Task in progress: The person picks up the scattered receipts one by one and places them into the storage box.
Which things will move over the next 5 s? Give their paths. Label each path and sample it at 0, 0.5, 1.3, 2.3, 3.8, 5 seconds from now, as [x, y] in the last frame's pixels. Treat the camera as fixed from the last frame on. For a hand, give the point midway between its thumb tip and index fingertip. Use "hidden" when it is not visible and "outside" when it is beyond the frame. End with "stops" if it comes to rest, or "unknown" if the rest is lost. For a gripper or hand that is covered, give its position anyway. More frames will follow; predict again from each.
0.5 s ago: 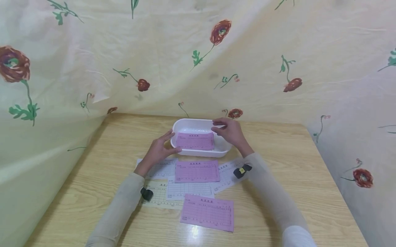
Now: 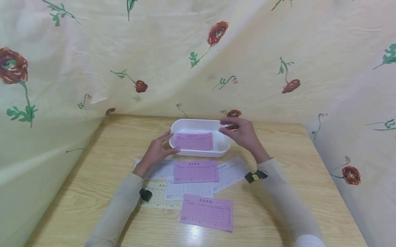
right hand: [226, 126] [242, 131] [249, 143] [246, 156] [245, 162] [256, 158]

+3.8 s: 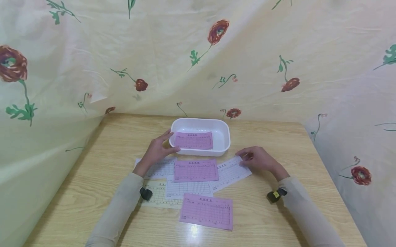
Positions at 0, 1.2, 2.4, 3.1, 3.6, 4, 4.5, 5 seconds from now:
white receipt: [230, 173] [236, 167] [244, 160] [232, 139] [221, 131] [214, 126] [203, 127] [197, 130]
right hand: [245, 160] [256, 155] [268, 149] [261, 132] [249, 125] [242, 121] [230, 121] [221, 124]

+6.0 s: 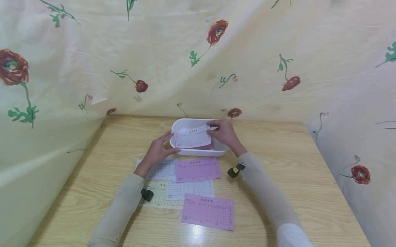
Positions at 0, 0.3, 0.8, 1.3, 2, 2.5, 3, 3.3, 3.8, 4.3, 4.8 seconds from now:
right hand: [214, 128] [213, 128] [217, 126] [224, 131] [231, 147] [229, 158] [226, 161] [226, 162] [223, 163] [222, 163] [219, 165]

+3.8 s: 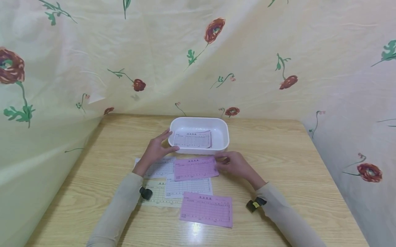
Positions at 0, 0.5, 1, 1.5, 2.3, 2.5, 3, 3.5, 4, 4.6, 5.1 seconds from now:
pink receipt: [196, 168] [196, 168] [196, 168] [197, 168] [198, 166] [198, 166] [201, 164] [201, 163] [201, 158] [204, 143] [205, 132]
right hand: [220, 163] [219, 163] [217, 164] [218, 163] [219, 160] [220, 160] [222, 159] [225, 159] [228, 154] [232, 141] [232, 130]

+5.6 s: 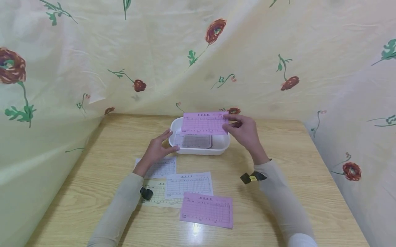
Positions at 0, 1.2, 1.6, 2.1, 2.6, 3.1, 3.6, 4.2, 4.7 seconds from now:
pink receipt: [205, 123] [195, 130] [194, 132] [193, 136] [192, 137] stops
right hand: [230, 122] [216, 126] [213, 126] [210, 127] [210, 130] [218, 129] [226, 140] [232, 162] [237, 175]

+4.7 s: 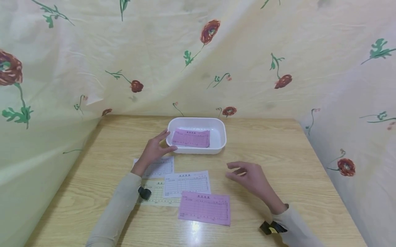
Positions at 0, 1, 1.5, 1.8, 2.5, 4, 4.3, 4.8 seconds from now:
right hand: [233, 171] [236, 191] [234, 195] [232, 197] [231, 197] [230, 199] [229, 200] [230, 196]

